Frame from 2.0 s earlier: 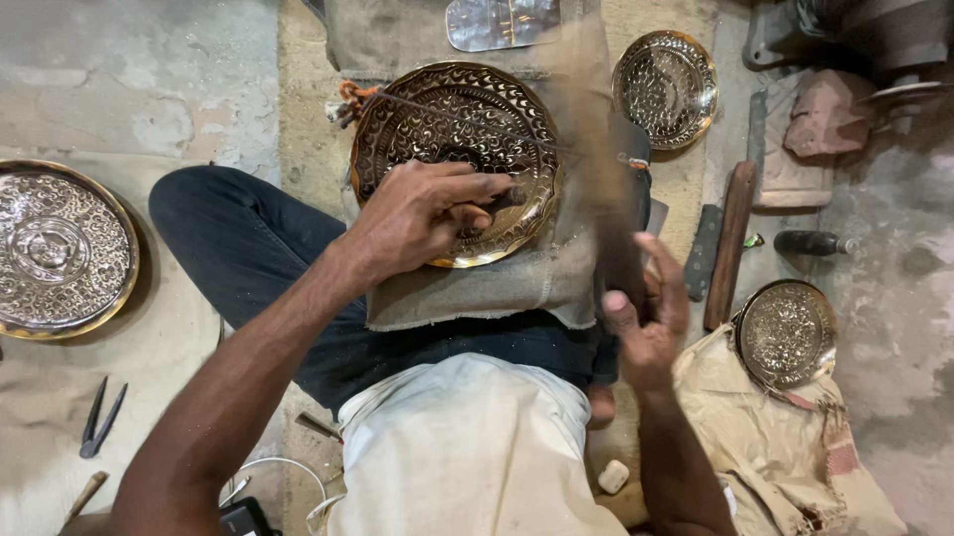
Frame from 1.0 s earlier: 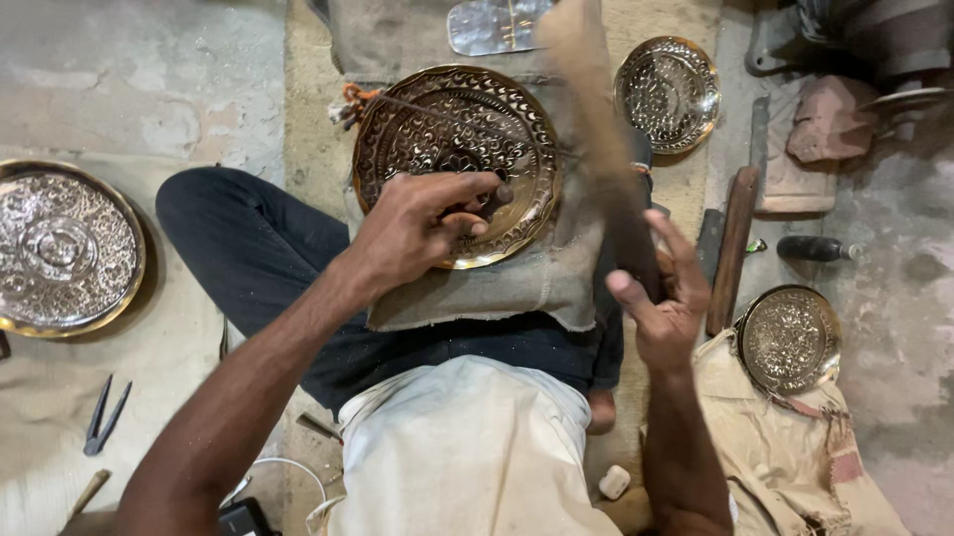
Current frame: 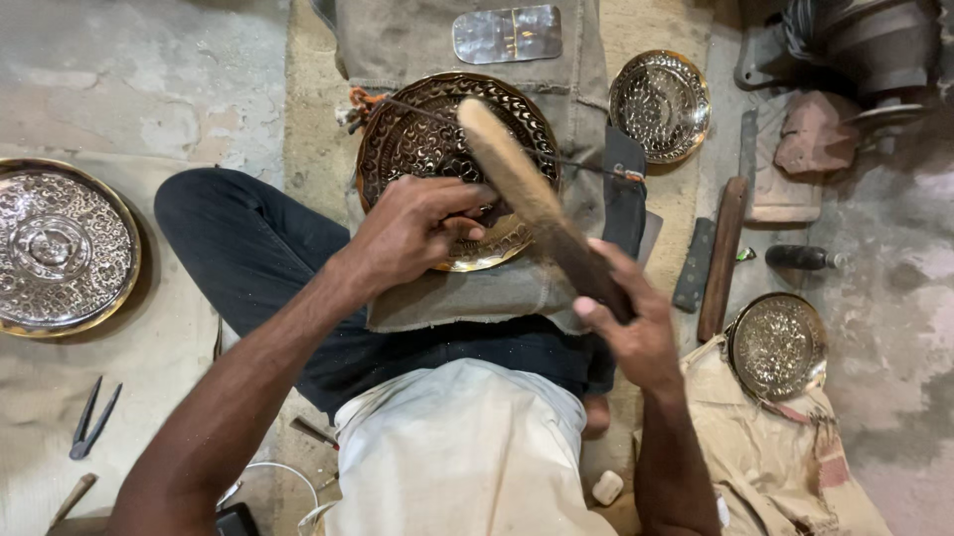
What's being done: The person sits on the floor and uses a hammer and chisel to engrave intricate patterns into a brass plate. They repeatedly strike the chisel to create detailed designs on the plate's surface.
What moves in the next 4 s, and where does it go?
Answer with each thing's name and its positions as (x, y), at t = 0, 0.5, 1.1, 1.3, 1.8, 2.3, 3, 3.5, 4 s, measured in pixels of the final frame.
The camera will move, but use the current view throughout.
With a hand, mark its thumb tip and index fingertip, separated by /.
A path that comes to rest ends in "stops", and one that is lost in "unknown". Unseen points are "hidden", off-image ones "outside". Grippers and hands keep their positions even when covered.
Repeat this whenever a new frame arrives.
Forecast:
wooden mallet stick with dark handle: (543, 211) (587, 187) (560, 199) (565, 173) (519, 144) (557, 124) (511, 183) (522, 175) (542, 115)
small metal chisel: (490, 211) (501, 207) (483, 184) (473, 195) (472, 194) (475, 198) (469, 206) (477, 195) (427, 188)
left hand: (480, 223)/(504, 197) (481, 227)/(503, 191) (477, 216)/(493, 177) (471, 220)/(479, 180) (462, 220)/(470, 176) (452, 226)/(473, 181) (468, 214)/(481, 196) (475, 217)/(477, 179) (455, 216)/(440, 179)
right hand: (574, 311)/(592, 254) (601, 288)/(633, 229) (589, 293)/(614, 235) (595, 268)/(627, 203) (583, 227)/(586, 161) (600, 225)/(628, 145) (580, 263)/(578, 199) (589, 253)/(591, 186) (535, 218)/(563, 196)

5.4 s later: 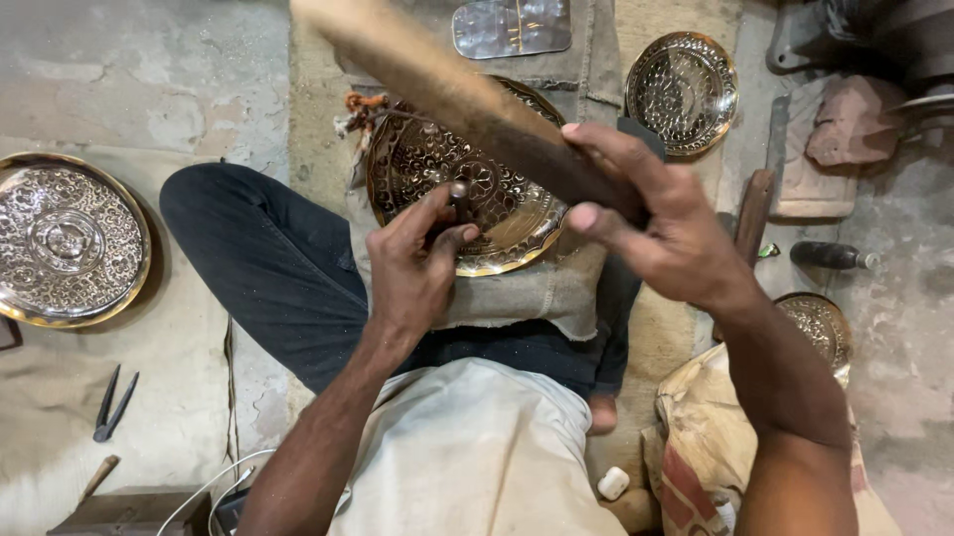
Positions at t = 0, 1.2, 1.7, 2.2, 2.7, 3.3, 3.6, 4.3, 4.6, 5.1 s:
wooden mallet stick with dark handle: (480, 109) (507, 103) (519, 133) (539, 134) (504, 173) (558, 132) (510, 177) (544, 144) (524, 177) (602, 204)
small metal chisel: (456, 199) (462, 194) (481, 193) (478, 193) (475, 200) (480, 196) (477, 203) (481, 194) (481, 199) (494, 183)
left hand: (464, 229)/(463, 191) (456, 222)/(461, 187) (472, 214)/(482, 173) (468, 218)/(477, 173) (464, 205)/(479, 188) (465, 218)/(478, 177) (457, 214)/(475, 179) (453, 221)/(480, 176) (467, 214)/(477, 189) (484, 203)/(501, 169)
right hand: (578, 214)/(573, 131) (605, 197)/(603, 123) (583, 240)/(604, 165) (595, 240)/(620, 165) (572, 259)/(577, 191) (590, 246)/(620, 174) (573, 261)/(593, 191) (593, 254)/(623, 185) (584, 278)/(590, 214) (594, 306)/(597, 292)

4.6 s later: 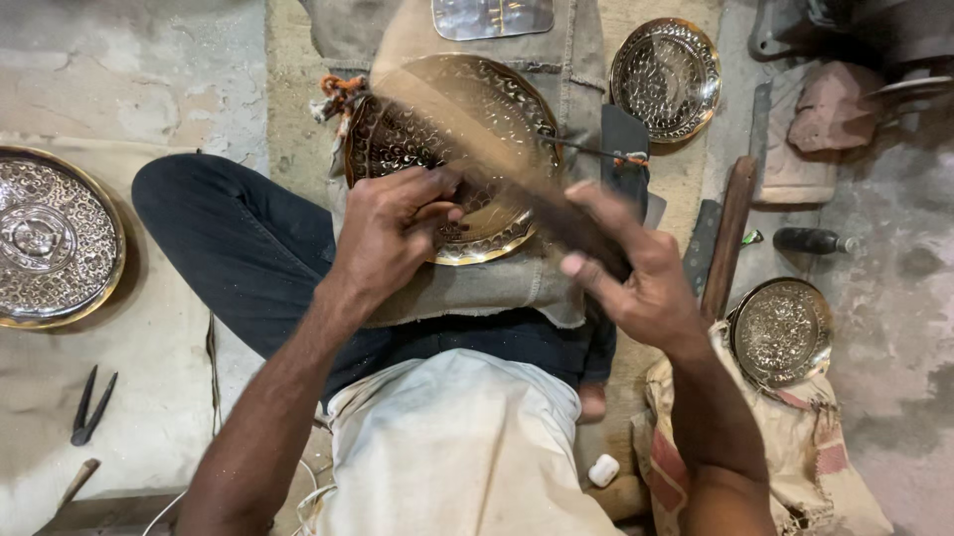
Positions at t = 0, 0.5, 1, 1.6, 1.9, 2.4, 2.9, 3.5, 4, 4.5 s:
wooden mallet stick with dark handle: (510, 167) (588, 193) (562, 157) (555, 165) (604, 144) (552, 175) (610, 154) (607, 122) (490, 125) (502, 123)
small metal chisel: (467, 189) (480, 173) (484, 168) (496, 166) (499, 168) (501, 168) (501, 169) (461, 160) stops
left hand: (453, 205)/(463, 180) (470, 193)/(487, 159) (477, 190)/(492, 154) (486, 191)/(496, 151) (488, 194)/(499, 153) (478, 186)/(499, 152) (451, 183)/(495, 156) (471, 183)/(478, 160) (462, 181)/(467, 154) (463, 181)/(472, 145)
right hand: (571, 267)/(576, 203) (582, 296)/(585, 281) (598, 281)/(614, 263) (580, 280)/(608, 264) (609, 268)/(620, 244) (574, 295)/(598, 278) (596, 279)/(605, 249) (598, 251)/(614, 204) (564, 230)/(567, 154) (575, 224)/(590, 148)

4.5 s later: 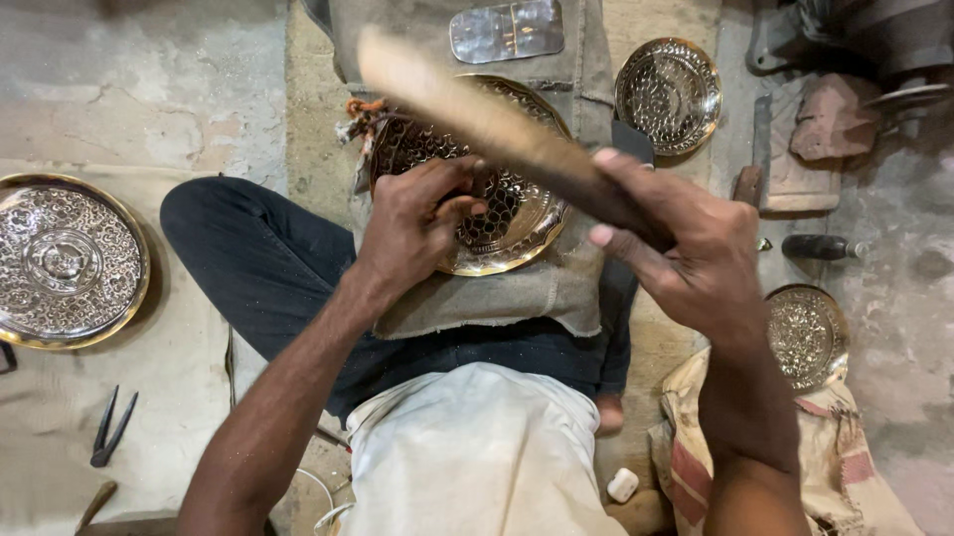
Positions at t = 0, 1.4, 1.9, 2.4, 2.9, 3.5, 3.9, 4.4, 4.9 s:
wooden mallet stick with dark handle: (514, 138) (522, 157) (599, 122) (688, 79) (513, 134) (508, 127) (513, 133) (538, 165) (516, 128)
small metal chisel: (479, 177) (486, 180) (493, 169) (451, 199) (439, 204) (432, 206) (438, 205) (432, 221) (438, 202)
left hand: (476, 196)/(484, 161) (486, 194)/(493, 175) (487, 193)/(493, 160) (452, 219)/(460, 186) (442, 226)/(447, 185) (442, 226)/(447, 193) (446, 224)/(450, 191) (444, 224)/(458, 189) (448, 216)/(453, 187)
right hand: (589, 234)/(601, 160) (588, 247)/(598, 169) (624, 226)/(674, 139) (617, 176)/(652, 141) (637, 140)/(626, 126) (642, 134)/(622, 108) (654, 147)/(646, 121) (654, 151)/(646, 124) (661, 135)/(648, 100)

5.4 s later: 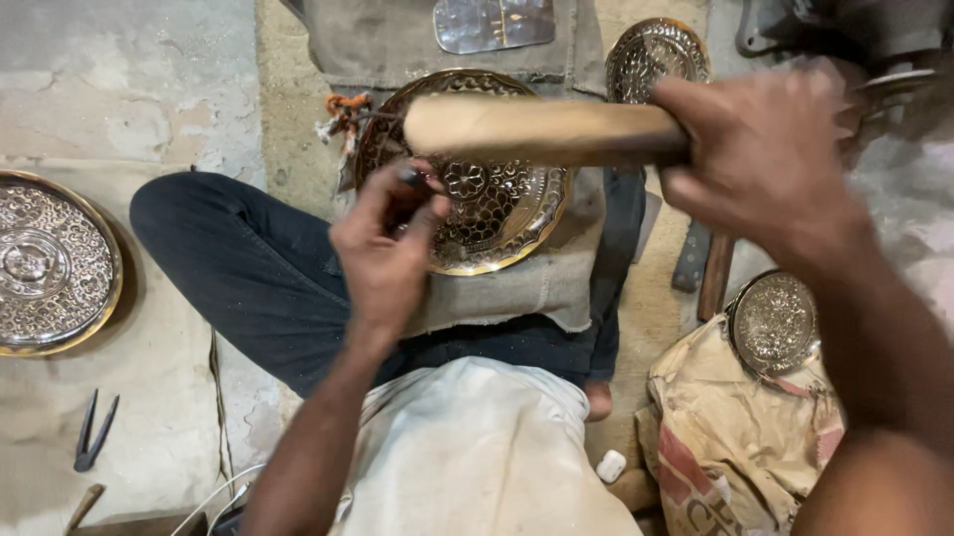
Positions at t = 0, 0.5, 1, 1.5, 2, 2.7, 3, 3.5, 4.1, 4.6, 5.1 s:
wooden mallet stick with dark handle: (549, 131) (611, 269) (572, 266) (560, 254) (636, 276) (572, 260) (684, 281) (711, 222) (625, 205) (547, 212) (596, 177)
small metal chisel: (416, 180) (522, 229) (517, 237) (514, 211) (522, 212) (519, 214) (516, 218) (497, 198) stops
left hand: (438, 195)/(424, 161) (470, 211)/(536, 223) (486, 212)/(548, 224) (478, 214)/(527, 197) (475, 213)/(525, 194) (482, 219)/(524, 202) (486, 227)/(521, 204) (483, 222)/(499, 184) (481, 217)/(498, 181) (476, 221)/(492, 192) (481, 223)/(506, 185)
right hand: (683, 163)/(686, 139) (569, 340)/(569, 323) (536, 343)/(546, 320) (550, 336)/(554, 323) (558, 336)/(566, 310) (551, 345)/(558, 328) (574, 340)/(578, 317) (607, 318)/(608, 289) (589, 298)/(593, 271) (586, 310)/(599, 278) (590, 307)/(610, 262)

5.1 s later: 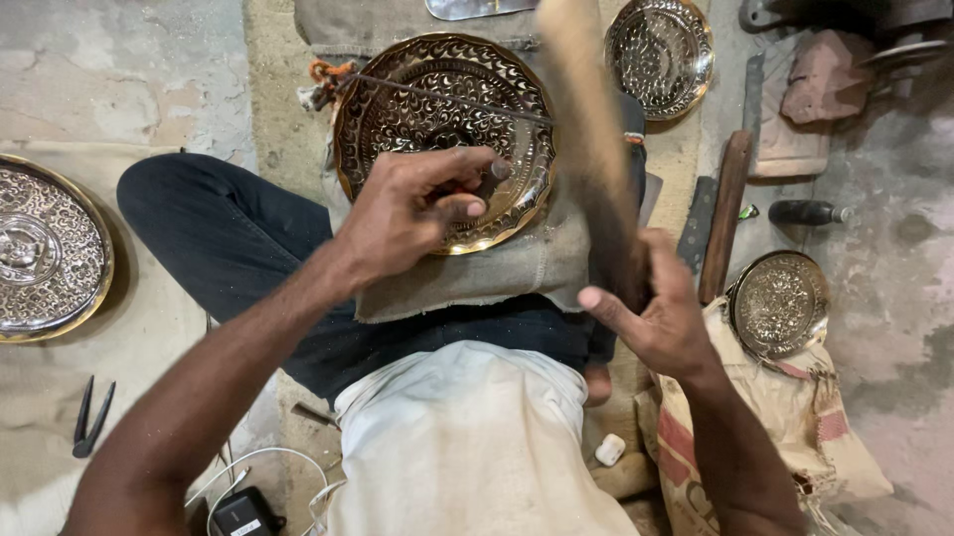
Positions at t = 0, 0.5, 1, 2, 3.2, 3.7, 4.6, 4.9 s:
wooden mallet stick with dark handle: (596, 156) (552, 163) (584, 143) (508, 131) (522, 119) (486, 90) (490, 140) (483, 76)
small metal chisel: (492, 176) (498, 183) (480, 177) (472, 176) (467, 173) (455, 174) (446, 178) (446, 170)
left hand: (479, 204)/(504, 165) (462, 212)/(504, 168) (476, 202)/(487, 161) (459, 192)/(476, 162) (462, 203)/(464, 154) (453, 198)/(452, 155) (442, 195)/(456, 173) (434, 199)/(445, 162)
right hand: (590, 289)/(610, 243) (615, 256)/(647, 192) (613, 252)/(653, 182) (585, 210)/(584, 135) (599, 219)/(611, 140) (593, 197)/(601, 114) (571, 214)/(564, 133) (580, 202)/(579, 124)

